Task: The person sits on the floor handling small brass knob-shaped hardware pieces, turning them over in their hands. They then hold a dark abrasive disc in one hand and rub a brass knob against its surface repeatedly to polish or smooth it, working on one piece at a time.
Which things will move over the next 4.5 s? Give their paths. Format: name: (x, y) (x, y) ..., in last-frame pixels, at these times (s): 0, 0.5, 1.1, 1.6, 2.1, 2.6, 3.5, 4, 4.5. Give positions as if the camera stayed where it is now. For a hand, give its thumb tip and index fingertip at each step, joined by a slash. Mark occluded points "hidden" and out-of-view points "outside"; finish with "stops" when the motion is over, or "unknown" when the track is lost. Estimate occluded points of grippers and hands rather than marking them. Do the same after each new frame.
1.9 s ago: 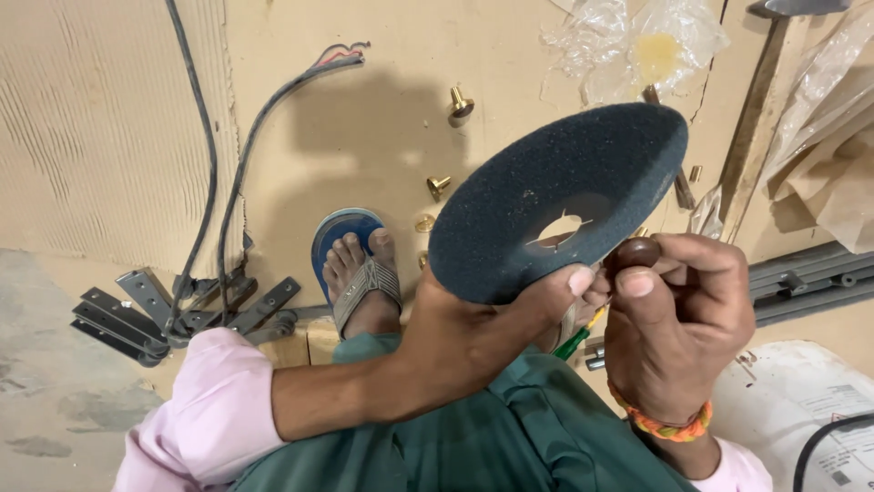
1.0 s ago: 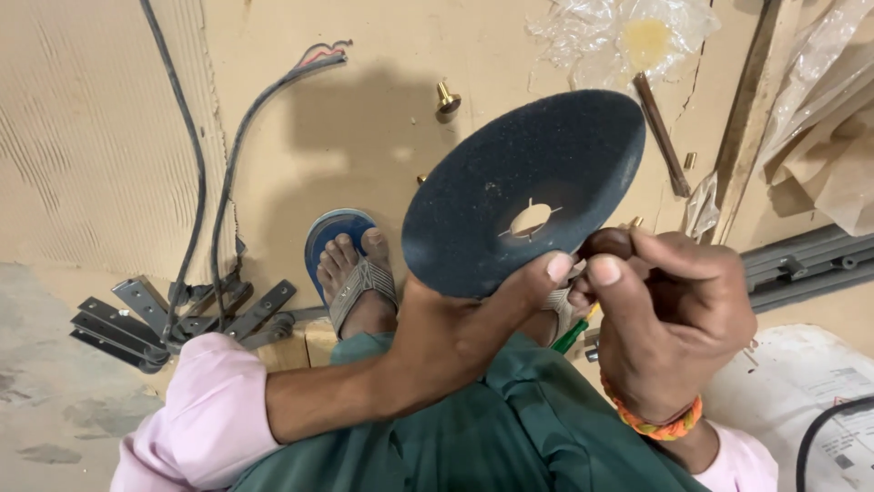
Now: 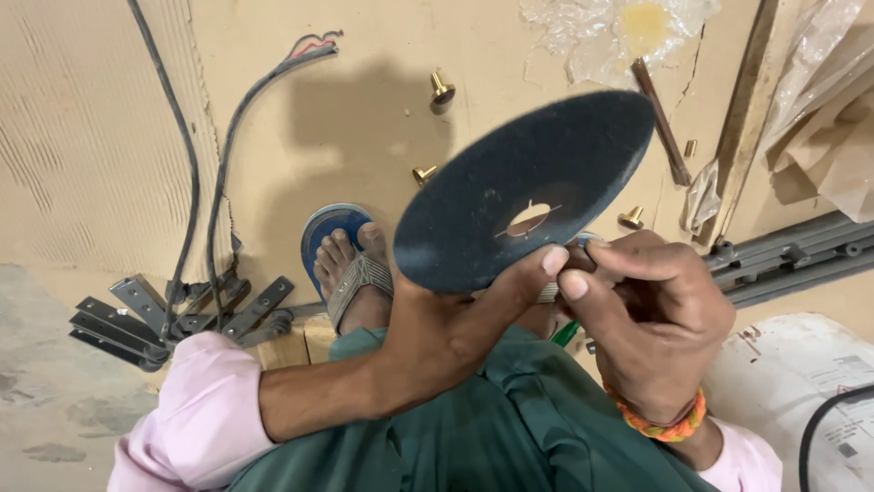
dark abrasive disc: (524, 191) (527, 183) (543, 200) (521, 188) (519, 182) (521, 183) (536, 185) (547, 193) (550, 203)
brass knob with brown cap: (579, 260) (632, 248) (629, 241) (618, 248) (591, 260) (593, 258) (643, 247) (644, 246) (631, 234)
left hand: (549, 262)/(556, 227) (552, 269)/(560, 241) (561, 279)/(575, 254) (558, 263)/(570, 246) (550, 260)/(562, 241) (557, 261)/(566, 238) (563, 270)/(572, 252) (568, 279)/(580, 253) (566, 277)/(580, 243)
right hand: (579, 278)/(604, 257) (652, 267)/(643, 224) (629, 264)/(648, 244) (614, 272)/(634, 252) (589, 278)/(604, 258) (599, 279)/(617, 246) (667, 264)/(643, 233) (660, 263)/(658, 249) (636, 251)/(667, 251)

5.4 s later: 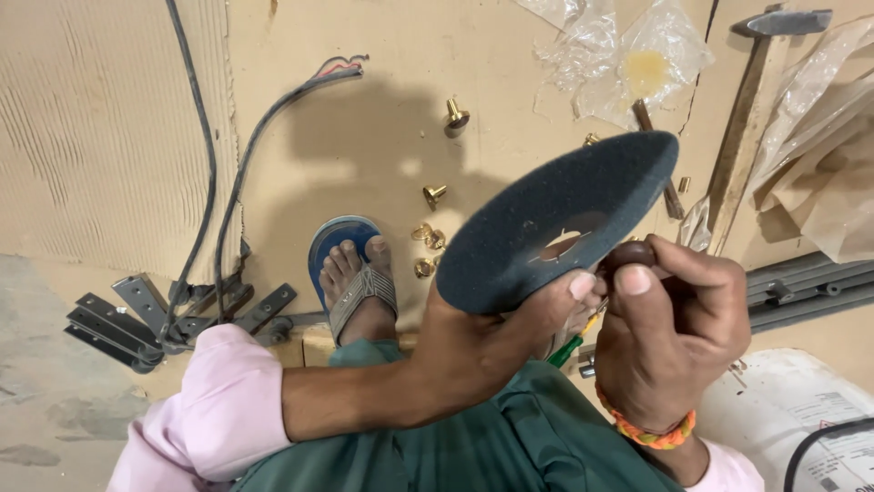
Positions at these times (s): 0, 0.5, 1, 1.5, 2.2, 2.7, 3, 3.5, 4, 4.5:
dark abrasive disc: (557, 223) (540, 216) (550, 212) (557, 213) (538, 203) (531, 200) (541, 209) (534, 197) (543, 210) (530, 207)
brass knob with brown cap: (630, 256) (624, 262) (613, 282) (635, 264) (592, 264) (595, 264) (619, 253) (631, 253) (628, 251) (600, 268)
left hand: (573, 290)/(585, 256) (573, 280)/(589, 258) (571, 275)/(584, 259) (575, 285)/(583, 262) (562, 265)/(574, 244) (571, 265)/(582, 242) (581, 272)/(592, 245) (579, 265)/(588, 232) (576, 279)/(590, 262) (567, 272)/(578, 263)
right hand: (641, 274)/(657, 261) (631, 279)/(651, 267) (615, 293)/(628, 278) (652, 283)/(651, 245) (593, 281)/(612, 262) (600, 282)/(615, 262) (624, 271)/(640, 257) (659, 271)/(654, 225) (633, 277)/(655, 256) (604, 280)/(626, 268)

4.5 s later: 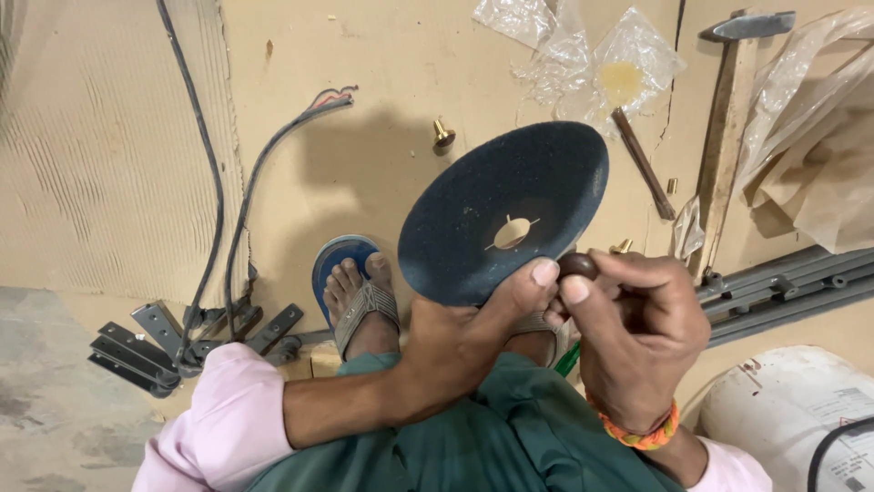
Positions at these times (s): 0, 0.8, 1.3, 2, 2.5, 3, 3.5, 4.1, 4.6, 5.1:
dark abrasive disc: (503, 213) (518, 217) (501, 204) (519, 214) (508, 203) (509, 203) (513, 208) (512, 206) (520, 211) (508, 211)
brass knob with brown cap: (576, 268) (596, 254) (617, 253) (604, 246) (575, 258) (575, 260) (572, 260) (622, 255) (604, 251) (571, 263)
left hand: (540, 272)/(551, 263) (556, 270)/(564, 242) (543, 266)/(545, 230) (547, 277)/(560, 250) (542, 261)/(551, 241) (544, 263)/(552, 240) (550, 265)/(556, 238) (545, 273)/(561, 250) (549, 277)/(560, 272) (541, 270)/(551, 254)
right hand: (581, 279)/(601, 267) (596, 270)/(617, 260) (632, 274)/(626, 232) (605, 265)/(623, 243) (576, 273)/(593, 253) (577, 276)/(595, 252) (585, 274)/(604, 250) (639, 274)/(631, 235) (609, 268)/(633, 258) (586, 277)/(607, 266)

